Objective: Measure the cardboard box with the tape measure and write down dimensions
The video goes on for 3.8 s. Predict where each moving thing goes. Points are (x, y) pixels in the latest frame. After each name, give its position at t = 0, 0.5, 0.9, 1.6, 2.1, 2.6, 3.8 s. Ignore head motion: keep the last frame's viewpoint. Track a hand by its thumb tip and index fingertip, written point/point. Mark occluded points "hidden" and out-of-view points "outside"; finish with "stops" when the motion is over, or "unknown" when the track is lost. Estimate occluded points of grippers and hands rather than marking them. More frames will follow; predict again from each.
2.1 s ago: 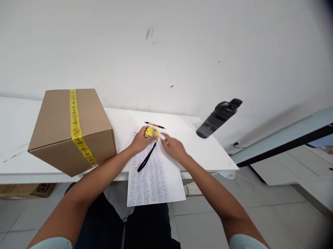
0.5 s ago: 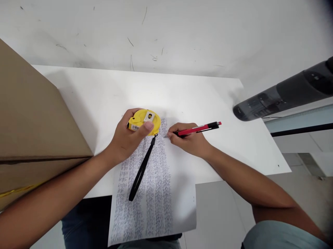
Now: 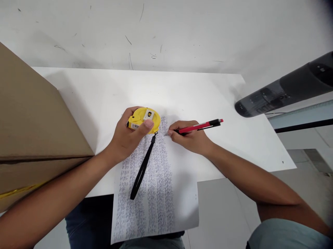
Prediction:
yellow tape measure: (145, 120) (145, 120) (144, 120) (144, 118) (143, 118) (124, 103) (120, 100)
red and black pen: (195, 128) (198, 127) (199, 127) (200, 127) (201, 123) (183, 133) (191, 97)
sheet of paper with handwriting: (156, 180) (156, 180) (156, 180) (156, 180) (156, 180) (178, 154) (169, 145)
left hand: (157, 119)/(145, 113) (157, 119)/(145, 112) (156, 118)/(145, 112) (154, 116)/(144, 110) (155, 116)/(144, 110) (127, 96)/(121, 97) (132, 105)/(111, 87)
right hand: (169, 133)/(170, 137) (171, 132)/(172, 136) (171, 131)/(173, 136) (172, 131)/(175, 136) (172, 127)/(176, 130) (175, 123)/(167, 116) (207, 92)/(199, 93)

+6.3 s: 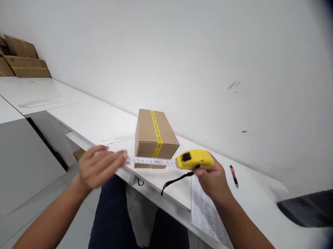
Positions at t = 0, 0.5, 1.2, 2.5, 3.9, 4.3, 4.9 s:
yellow tape measure: (195, 160) (189, 136) (188, 136) (212, 196) (247, 226) (237, 200) (240, 199)
cardboard box with yellow tape: (155, 138) (155, 138) (155, 138) (160, 134) (183, 160) stops
left hand: (124, 159)/(128, 158) (129, 142)/(132, 134) (144, 146)/(147, 135) (183, 148)/(180, 139) (126, 130)/(128, 125) (132, 131)/(139, 126) (143, 143)/(140, 126)
right hand: (193, 168)/(189, 157) (190, 137)/(191, 130) (188, 138)/(190, 130) (216, 198)/(216, 195) (233, 231)/(276, 226) (229, 213)/(260, 205) (231, 207)/(260, 199)

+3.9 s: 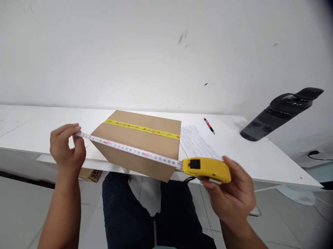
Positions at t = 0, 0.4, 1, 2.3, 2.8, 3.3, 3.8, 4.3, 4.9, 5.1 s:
yellow tape measure: (206, 169) (198, 152) (201, 150) (175, 143) (168, 142) (173, 191) (200, 162) (191, 157) (177, 157) (167, 168)
cardboard box with yellow tape: (140, 143) (140, 143) (140, 143) (140, 143) (140, 143) (140, 143) (141, 127) (136, 133) (135, 130) (135, 130)
left hand: (80, 134)/(81, 128) (87, 132)/(98, 124) (106, 139)/(99, 122) (112, 114)/(109, 118) (107, 95)/(104, 99) (156, 222)/(146, 210) (162, 144)/(154, 126) (145, 167)/(145, 150) (108, 167)/(105, 170) (110, 165)/(111, 169)
right hand: (199, 178)/(223, 160) (195, 165)/(211, 149) (196, 159)/(213, 143) (173, 153)/(179, 140) (165, 150)/(168, 140) (177, 201)/(174, 175) (205, 165)/(198, 161) (194, 166)/(189, 152) (178, 167)/(176, 148) (175, 168)/(167, 163)

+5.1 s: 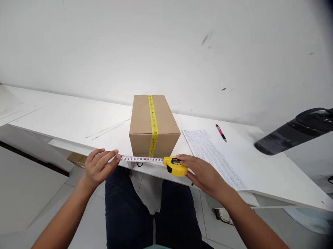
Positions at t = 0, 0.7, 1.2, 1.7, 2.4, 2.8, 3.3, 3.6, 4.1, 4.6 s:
yellow tape measure: (176, 167) (190, 147) (181, 148) (177, 144) (175, 167) (197, 146) (212, 139) (225, 160) (254, 101) (232, 75)
cardboard box with yellow tape: (153, 126) (153, 126) (153, 126) (153, 126) (153, 126) (153, 126) (158, 130) (167, 139) (176, 130) (176, 130)
left hand: (119, 156)/(121, 159) (109, 148)/(111, 148) (128, 152)/(131, 150) (133, 145)/(133, 137) (140, 163)/(149, 158) (142, 159)/(132, 145) unknown
right hand: (184, 168)/(177, 162) (197, 148)/(192, 145) (188, 149)/(183, 148) (182, 147)/(179, 144) (178, 171)/(181, 163) (192, 149)/(195, 144) (198, 150)/(202, 142) (195, 161)/(220, 152) (255, 115)/(253, 100) (253, 73)/(239, 64)

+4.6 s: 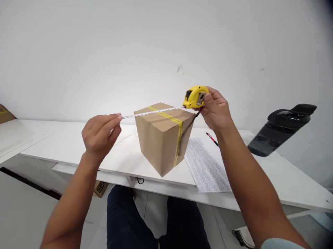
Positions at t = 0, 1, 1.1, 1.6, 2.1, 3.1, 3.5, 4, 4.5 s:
yellow tape measure: (196, 98) (185, 105) (186, 106) (193, 107) (191, 206) (181, 168) (177, 171) (179, 171) (179, 174)
red and black pen: (212, 139) (212, 139) (212, 139) (212, 139) (212, 139) (220, 136) (218, 133) (205, 137) (203, 139)
left hand: (119, 123)/(120, 120) (133, 134)/(143, 126) (132, 133)/(141, 126) (125, 123)/(126, 123) unknown
right hand: (206, 96)/(200, 89) (192, 102)/(189, 96) (194, 103)/(190, 96) (201, 103)/(199, 95) (203, 206)/(193, 194) (210, 141)/(212, 140) (211, 137)/(219, 143) (192, 140)/(195, 142) (193, 141)/(193, 144)

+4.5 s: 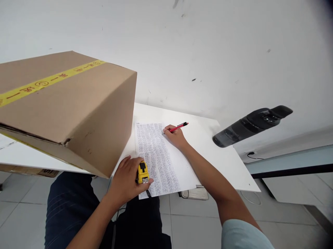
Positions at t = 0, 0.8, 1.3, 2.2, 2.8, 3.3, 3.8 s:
yellow tape measure: (143, 173) (143, 173) (143, 173) (147, 177) (142, 177) (141, 247) outside
red and black pen: (176, 129) (177, 128) (176, 128) (178, 130) (167, 136) (159, 138) (159, 138)
left hand: (149, 179)/(145, 162) (150, 180)/(145, 162) (150, 180)/(144, 162) (155, 189)/(146, 167) (151, 188)/(143, 164) outside outside
right hand: (164, 130)/(165, 133) (166, 130)/(166, 133) (166, 130)/(166, 133) (166, 134)/(166, 137) (166, 134)/(163, 131) (156, 224)/(136, 191) outside

